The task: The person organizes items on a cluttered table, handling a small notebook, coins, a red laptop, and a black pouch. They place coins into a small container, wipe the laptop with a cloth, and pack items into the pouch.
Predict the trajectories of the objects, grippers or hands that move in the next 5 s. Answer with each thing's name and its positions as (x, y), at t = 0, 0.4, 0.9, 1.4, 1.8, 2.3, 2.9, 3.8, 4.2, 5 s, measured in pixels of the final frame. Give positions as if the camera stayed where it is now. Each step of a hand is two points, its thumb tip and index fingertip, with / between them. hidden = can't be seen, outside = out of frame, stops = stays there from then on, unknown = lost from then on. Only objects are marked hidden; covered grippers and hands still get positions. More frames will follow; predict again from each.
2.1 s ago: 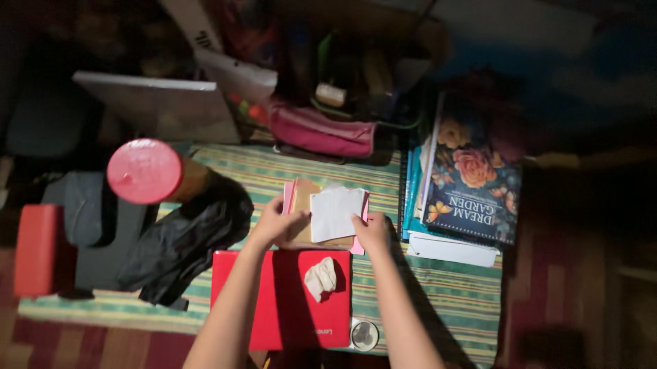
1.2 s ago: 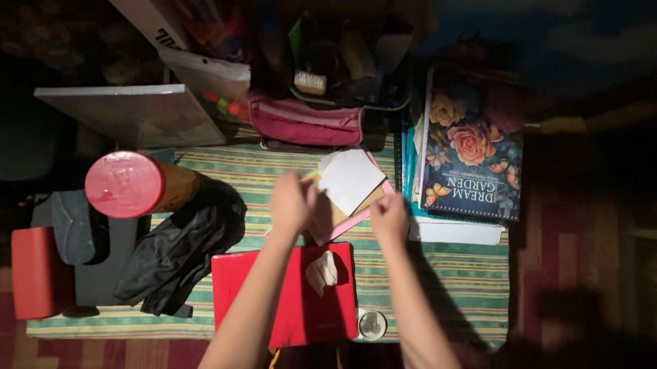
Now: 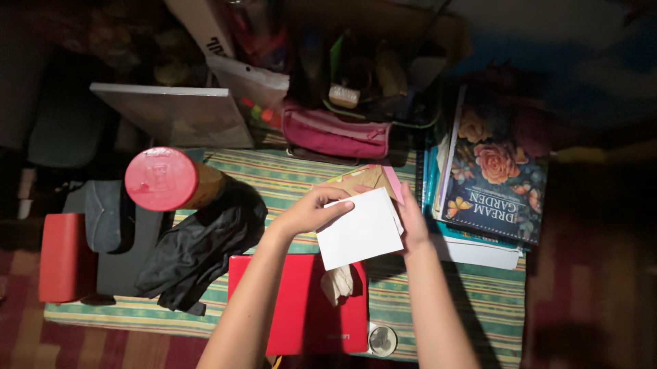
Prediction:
pink and brown paper packet: (364, 187) (364, 187) (364, 187) (364, 187) (364, 187) (364, 187) (364, 187) (340, 192) (327, 203) (288, 209)
white square paper: (359, 228) (322, 217) (363, 210) (369, 212) (369, 212) (369, 212) (369, 212) (377, 210) (387, 212) (342, 198)
white paper scrap: (397, 218) (443, 203) (528, 251) (576, 315) (570, 281) hidden hidden hidden hidden hidden
left hand: (351, 205)/(353, 209) (313, 196)/(314, 199) (342, 194)/(337, 180) (545, 299)/(549, 286) (550, 290)/(556, 279) (535, 286)/(543, 271) (352, 196)/(335, 170) (345, 196)/(344, 191) (338, 216)/(345, 196) (323, 207)/(327, 195)
right hand: (404, 189)/(364, 196) (457, 178)/(444, 179) (549, 242)/(514, 256) (579, 305)/(564, 308) (549, 279)/(563, 274) (545, 242)/(554, 237) (379, 226)/(376, 230) (385, 221)/(387, 219) (402, 225)/(401, 211) (363, 209)/(361, 201)

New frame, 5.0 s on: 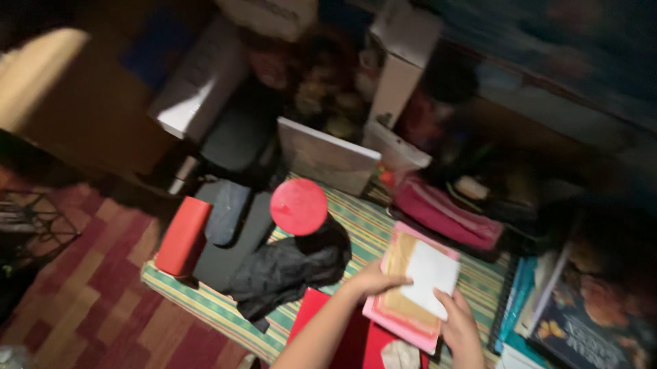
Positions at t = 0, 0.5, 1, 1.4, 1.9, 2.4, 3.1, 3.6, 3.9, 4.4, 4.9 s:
pink and brown paper packet: (413, 285) (402, 270) (401, 267) (409, 271) (416, 267) (481, 313) (645, 284) (612, 271) (588, 266) stops
white square paper: (430, 278) (421, 270) (417, 265) (422, 273) (425, 266) (496, 311) outside (621, 253) (597, 245) stops
Dream Garden spiral book: (606, 307) (606, 307) (606, 307) (606, 307) (627, 292) (609, 302) (582, 300) (582, 300) (590, 303) (559, 293) (583, 298)
left hand: (408, 279)/(409, 266) (377, 263)/(375, 260) (385, 257)/(366, 246) (400, 272)/(394, 271) (394, 265)/(398, 249) (453, 305)/(451, 287) (601, 285)/(581, 238) (583, 256)/(549, 229) (548, 272)/(522, 248) (509, 271)/(510, 254) (431, 275)/(428, 252)
right hand: (437, 292)/(434, 282) (423, 287)/(423, 272) (413, 281)/(434, 269) (428, 289)/(443, 274) (641, 341)/(652, 327) (538, 341)/(571, 320) (612, 286)/(646, 286) (610, 268)/(618, 271) (650, 313)/(618, 323) (622, 296)/(595, 291) (623, 353)/(639, 361)

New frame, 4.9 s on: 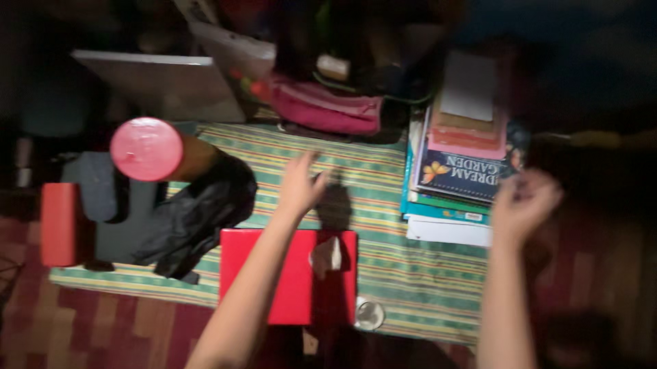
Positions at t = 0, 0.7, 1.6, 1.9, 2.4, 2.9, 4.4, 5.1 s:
small round lid container: (369, 314) (369, 314) (445, 268) (483, 256) (471, 256) (415, 248) (369, 175) (355, 185)
bunch of silver coins: (368, 314) (368, 314) hidden hidden (468, 255) (413, 247) (332, 187) (313, 180)
left hand: (327, 174)/(318, 152) (350, 268)/(347, 264) (452, 294)/(469, 278) (485, 276)/(505, 254) (462, 277)/(474, 250) (350, 219)/(356, 213) (322, 161)/(356, 159) (257, 140)/(333, 137)
right hand: (511, 182)/(523, 183) (359, 264)/(358, 255) (517, 278)/(523, 279) (505, 247)/(511, 241) (487, 288)/(498, 287) (398, 249)/(428, 233) (379, 192)/(382, 183) (339, 197)/(343, 189)

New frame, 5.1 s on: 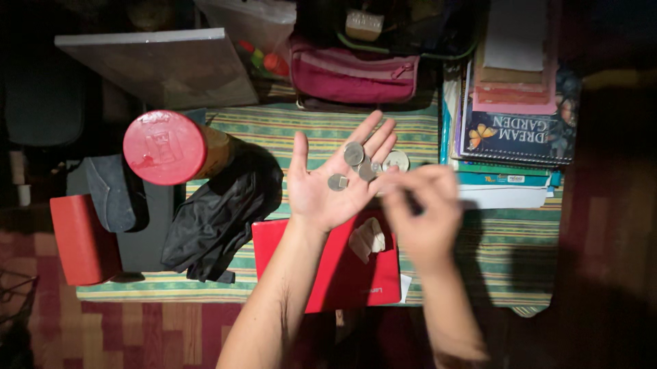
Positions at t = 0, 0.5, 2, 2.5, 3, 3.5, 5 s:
bunch of silver coins: (354, 167) (342, 168) (334, 180) (341, 185) (348, 189) (355, 193) hidden
crumpled white cloth: (366, 239) (366, 239) (373, 230) (320, 207) (335, 191) (343, 185) (296, 170)
left hand: (292, 128)/(379, 115) (307, 136)/(363, 121) (271, 149)/(349, 142) (299, 161)/(349, 149) (295, 161)/(340, 143) (305, 165)/(320, 158) (283, 173)/(287, 170)
right hand: (391, 184)/(397, 176) (415, 171)/(421, 167) (382, 228)/(378, 219) (332, 218)/(321, 210) (325, 216)/(339, 182) (379, 185)/(355, 177) (326, 158)/(333, 130)

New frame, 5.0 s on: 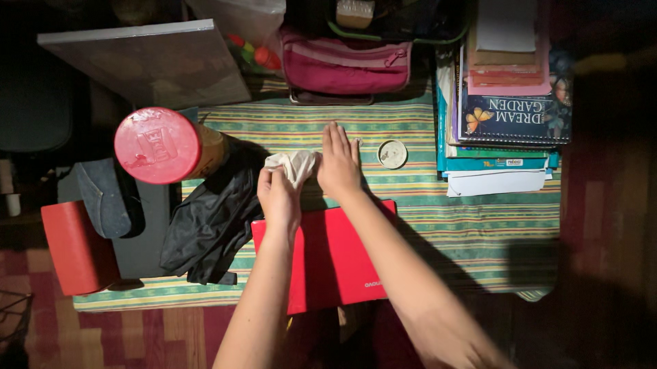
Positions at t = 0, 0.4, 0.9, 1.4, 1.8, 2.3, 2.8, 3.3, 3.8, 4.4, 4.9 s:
small round lid container: (392, 154) (392, 153) (400, 154) (413, 157) (393, 157) (391, 156) (352, 165) (360, 178) (371, 179) (359, 186) (376, 167)
crumpled white cloth: (293, 166) (302, 180) (317, 174) (329, 177) (334, 182) (339, 187) (353, 190) (356, 172) (365, 178) (349, 186) (319, 182)
left hand: (280, 169)/(284, 166) (277, 174)/(287, 165) (364, 164)/(363, 155) (380, 161)/(384, 147) (367, 172)/(362, 147) (336, 200)/(333, 183) (349, 199)/(355, 177) (353, 187)/(353, 175) (374, 202)/(368, 199) (353, 204)/(349, 200) (313, 168)/(317, 157)
right hand: (322, 152)/(328, 124) (400, 159)/(401, 149) (407, 153)/(414, 151) (425, 171)/(431, 159) (402, 169)/(410, 157) (396, 167)/(403, 157) (365, 180)/(365, 172) (370, 179)/(355, 171) (376, 186)/(374, 169) (367, 187)/(361, 171) (401, 165)/(368, 156)

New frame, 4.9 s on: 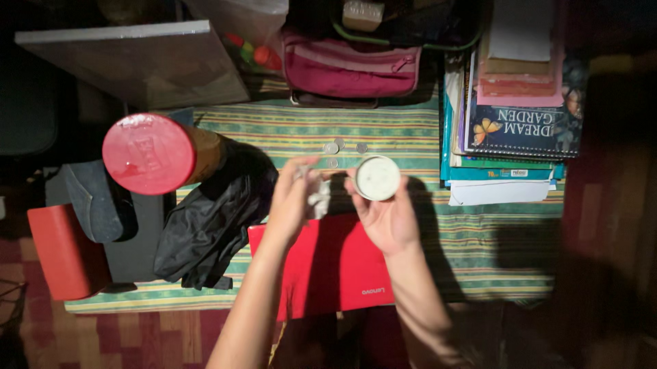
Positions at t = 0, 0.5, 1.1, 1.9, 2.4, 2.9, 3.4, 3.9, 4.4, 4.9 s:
small round lid container: (377, 178) (313, 181) (312, 177) (317, 181) hidden hidden hidden (318, 183) (315, 181) (313, 181)
bunch of silver coins: (339, 150) (339, 150) (339, 150) (339, 150) (334, 147) hidden hidden hidden (311, 185) (309, 183)
crumpled white cloth: (317, 193) (285, 189) (295, 185) (305, 191) hidden hidden hidden hidden hidden hidden
left hand: (311, 176)/(315, 164) (301, 183)/(300, 180) (312, 195)/(291, 162) (318, 198)/(307, 166) (329, 158)/(322, 153) (326, 148)/(328, 138) (324, 149)/(330, 141) (322, 167)/(319, 164) (322, 209)/(298, 172) (315, 198)/(298, 174)
right hand: (403, 176)/(369, 164) (369, 173)/(377, 161) (372, 171)/(376, 168) (317, 183)/(319, 181) (349, 149)/(354, 140) (344, 150)/(340, 142) (325, 185)/(332, 179) (363, 181)/(368, 179) (318, 150)/(319, 140) (327, 171)/(329, 164)

